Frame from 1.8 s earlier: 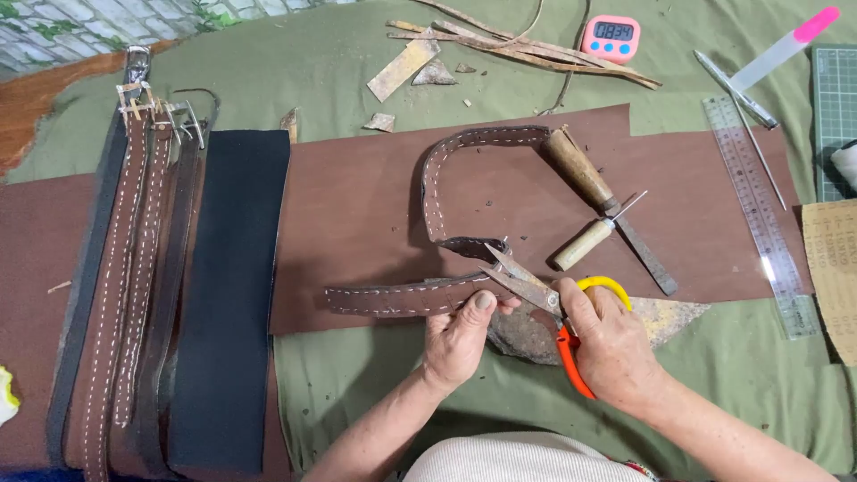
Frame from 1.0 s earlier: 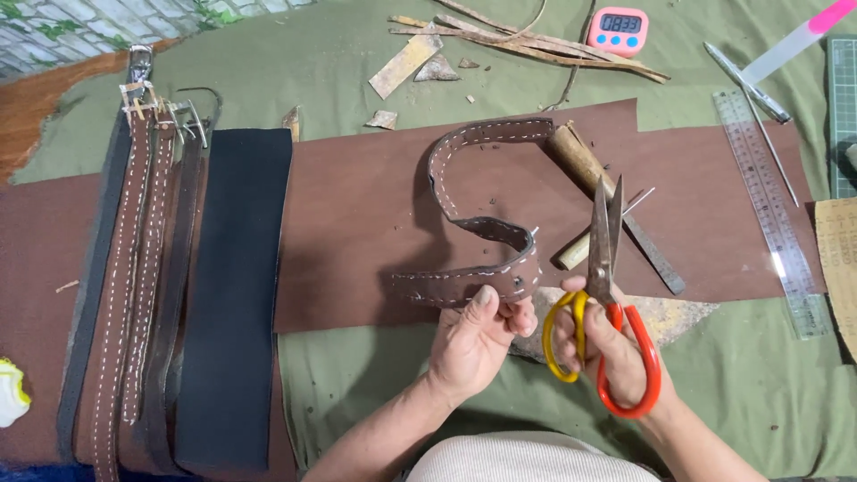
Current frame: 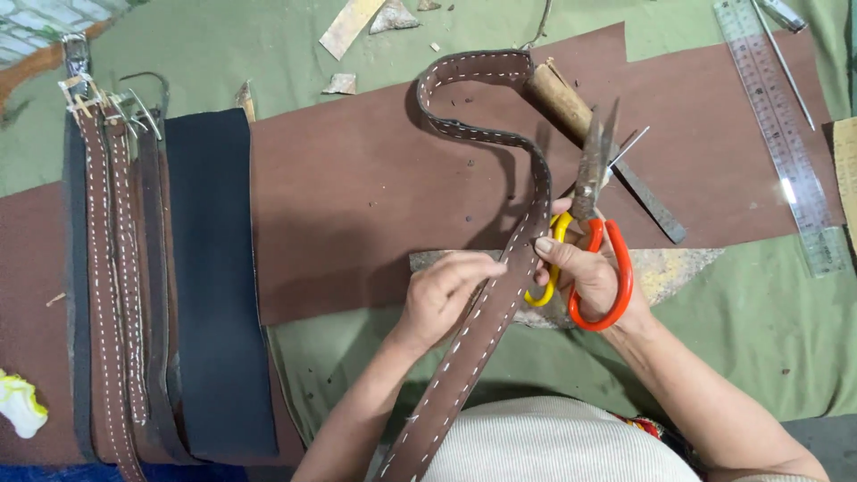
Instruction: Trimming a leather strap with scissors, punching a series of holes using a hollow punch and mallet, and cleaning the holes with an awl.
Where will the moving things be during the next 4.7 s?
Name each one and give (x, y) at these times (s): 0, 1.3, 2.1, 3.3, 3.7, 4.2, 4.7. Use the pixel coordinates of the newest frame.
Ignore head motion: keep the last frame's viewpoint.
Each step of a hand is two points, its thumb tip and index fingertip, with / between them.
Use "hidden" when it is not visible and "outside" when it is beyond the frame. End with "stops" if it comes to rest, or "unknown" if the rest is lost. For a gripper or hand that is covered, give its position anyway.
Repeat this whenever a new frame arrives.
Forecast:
brown stitched leather strap with punched holes: (538, 201) (536, 190) (458, 186) (482, 204) (478, 217) (601, 213) (572, 185)
scissors with red and yellow handles: (587, 214) (575, 229) (742, 161) (746, 173) stops
left hand: (486, 273)/(504, 265) (513, 301)/(497, 256) (426, 307)/(450, 302) (478, 342)/(450, 293) (472, 356)/(446, 319) (485, 302)/(511, 309) (489, 276)/(513, 286)
right hand: (539, 243)/(553, 207) (524, 267)/(538, 222) (703, 181)/(703, 175) (490, 173)/(504, 141) (455, 168)/(460, 171) (735, 41)/(703, 89) (578, 237)/(580, 248)

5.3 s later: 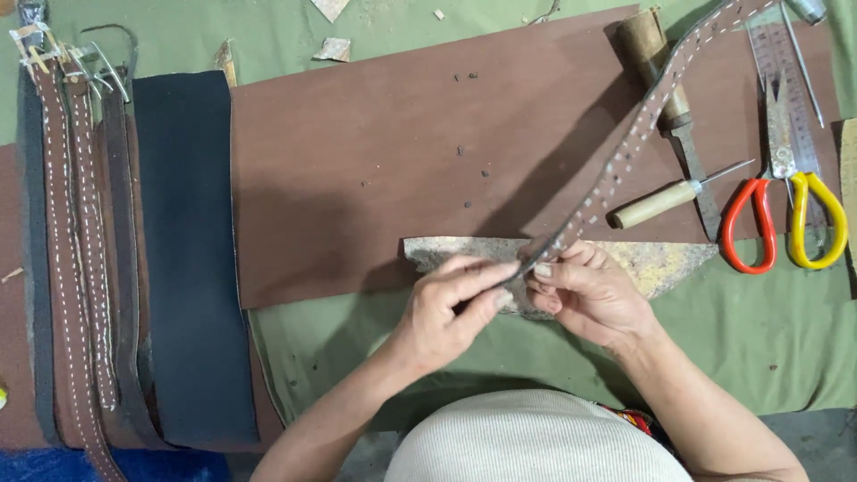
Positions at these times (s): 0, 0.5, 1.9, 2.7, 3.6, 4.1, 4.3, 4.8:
brown stitched leather strap with punched holes: (603, 187) (650, 263) (642, 207) (648, 257) (625, 209) (627, 185) (627, 192) (643, 196)
awl with pale wooden handle: (669, 197) (669, 197) (669, 197) (669, 197) (669, 197) (669, 197) (648, 217) outside
left hand: (504, 294)/(515, 265) (523, 324)/(532, 305) (523, 313)/(520, 282) (518, 298)/(526, 281) (516, 293)/(515, 287) (467, 269)/(478, 258) (523, 298)/(490, 303) (498, 295)/(480, 300)
right hand: (534, 273)/(531, 255) (551, 301)/(549, 285) (522, 297)/(532, 279) (554, 319)/(562, 341) (539, 298)/(540, 275) (643, 239)/(631, 226) (671, 225)/(643, 198) (845, 184)/(854, 211)

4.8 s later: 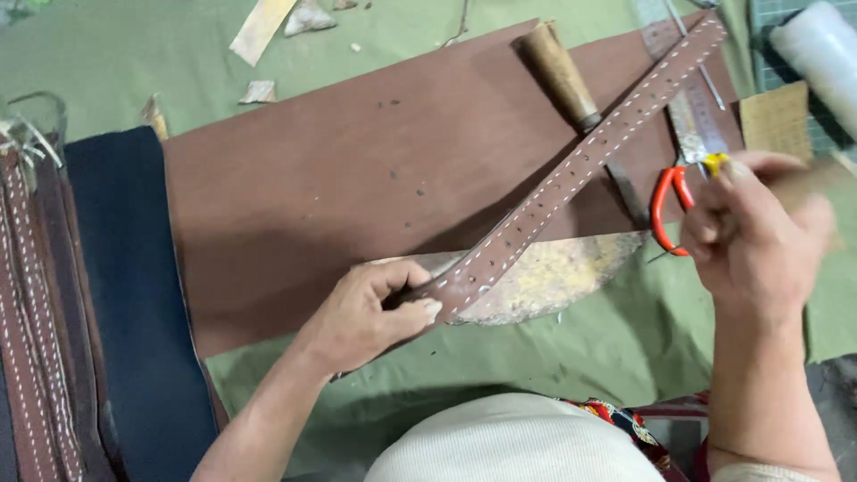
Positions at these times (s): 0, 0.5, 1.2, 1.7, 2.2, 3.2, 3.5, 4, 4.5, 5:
brown stitched leather strap with punched holes: (549, 198) (575, 237) (588, 255) (591, 257) (584, 253) (578, 256) (578, 256) (576, 256) (574, 257) (591, 255)
awl with pale wooden handle: (803, 185) (725, 174) (675, 320) (593, 348) (575, 326) (546, 331) (568, 331) (553, 326) (545, 324) (519, 295)
left hand: (430, 309)/(413, 316) (445, 336)/(438, 343) (492, 288)/(488, 286) (492, 289)/(486, 270) (490, 286)/(480, 277) (491, 290)/(479, 276) (490, 290)/(478, 277) (490, 290)/(478, 277) (489, 290)/(477, 279) (502, 330)/(518, 282)
right hand: (729, 165)/(740, 188) (648, 162)/(670, 163) (677, 307)/(646, 317) (564, 364)/(578, 334) (552, 328)/(562, 312) (521, 332)/(535, 318) (548, 334)/(562, 318) (526, 332)/(544, 315) (524, 326)/(541, 311) (511, 298)/(524, 294)

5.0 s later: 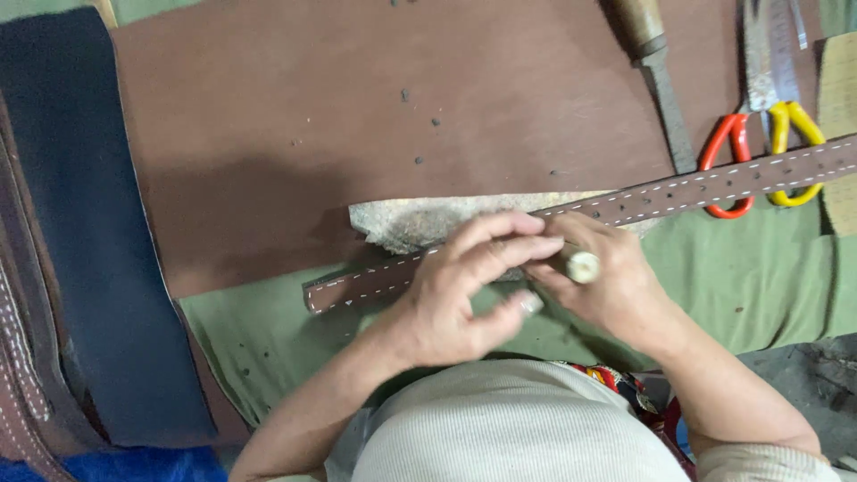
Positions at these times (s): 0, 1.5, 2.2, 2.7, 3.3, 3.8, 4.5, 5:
brown stitched leather strap with punched holes: (616, 208) (616, 208) (616, 208) (616, 208) (616, 208) (615, 213) (625, 213) (634, 215)
awl with pale wooden handle: (576, 261) hidden hidden (523, 258) (500, 244) (470, 228) (467, 231) (471, 235)
chisel with thick wooden handle: (649, 47) (616, 296) (605, 278) (804, 290) (677, 208) stops
left hand: (524, 295)/(552, 243) (515, 262)/(496, 200) (543, 268)/(525, 260) (522, 269)/(543, 243) (532, 264)/(519, 225) (475, 239)/(462, 207) (490, 244)/(459, 208) (494, 245)/(461, 215)
right hand: (531, 259)/(547, 255) (625, 333)/(602, 271) (610, 311)/(609, 240) (768, 329)/outside (561, 257)/(581, 228) (522, 246)/(542, 221) stops

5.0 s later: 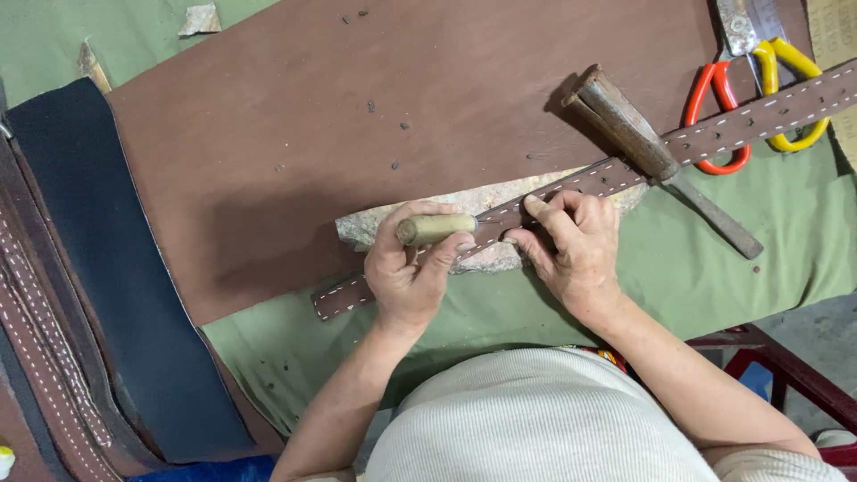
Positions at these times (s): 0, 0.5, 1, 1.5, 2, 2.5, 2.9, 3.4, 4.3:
brown stitched leather strap with punched holes: (589, 183) (613, 206) (613, 206) (613, 206) (613, 206) (583, 177) (584, 175) (592, 176) (599, 178)
awl with pale wooden handle: (445, 226) (478, 231) (480, 233) (482, 235) (484, 236) (449, 222) (370, 228) (442, 229) (496, 249)
chisel with thick wooden handle: (663, 167) (651, 150) (602, 261) (653, 254) (658, 168) (669, 175) stops
left hand: (470, 233)/(431, 208) (515, 240)/(489, 215) (518, 243)/(499, 213) (495, 248)/(499, 200) (484, 245)/(499, 215) (476, 228)/(441, 203) (392, 232)/(364, 202) (464, 239)/(439, 203) (501, 251)/(509, 220)
right hand: (510, 230)/(526, 200) (631, 165)/(663, 118) (547, 286)/(534, 220) (649, 313)/(619, 224) (640, 172)/(650, 139) (514, 231)/(529, 207) (514, 227)/(527, 202) stops

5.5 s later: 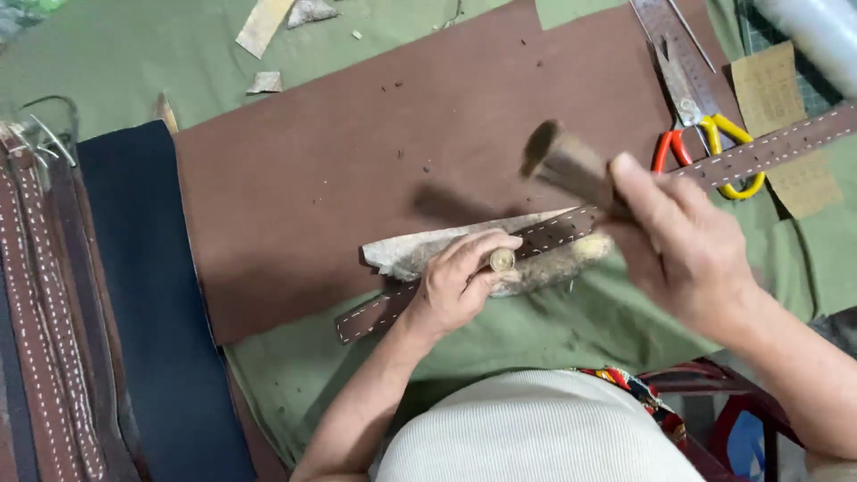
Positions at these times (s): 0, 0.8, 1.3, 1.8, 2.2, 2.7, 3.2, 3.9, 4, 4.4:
brown stitched leather strap with punched holes: (583, 221) (583, 221) (588, 216) (598, 208) (584, 211) (558, 221) (564, 218) stops
awl with pale wooden handle: (502, 260) (480, 254) (470, 246) (468, 248) (489, 255) (538, 249) (572, 267) (560, 287) (555, 298) (564, 289)
chisel with thick wooden handle: (627, 201) (684, 171) stops
left hand: (493, 269)/(513, 243) (505, 257)/(502, 237) (501, 249)/(499, 229) (497, 253)/(494, 235) (505, 263)/(492, 233) (439, 281)/(428, 264) (456, 280)/(447, 278) (488, 245)/(487, 228) stops
right hand: (611, 221)/(624, 169) (819, 130)/(847, 117) unknown

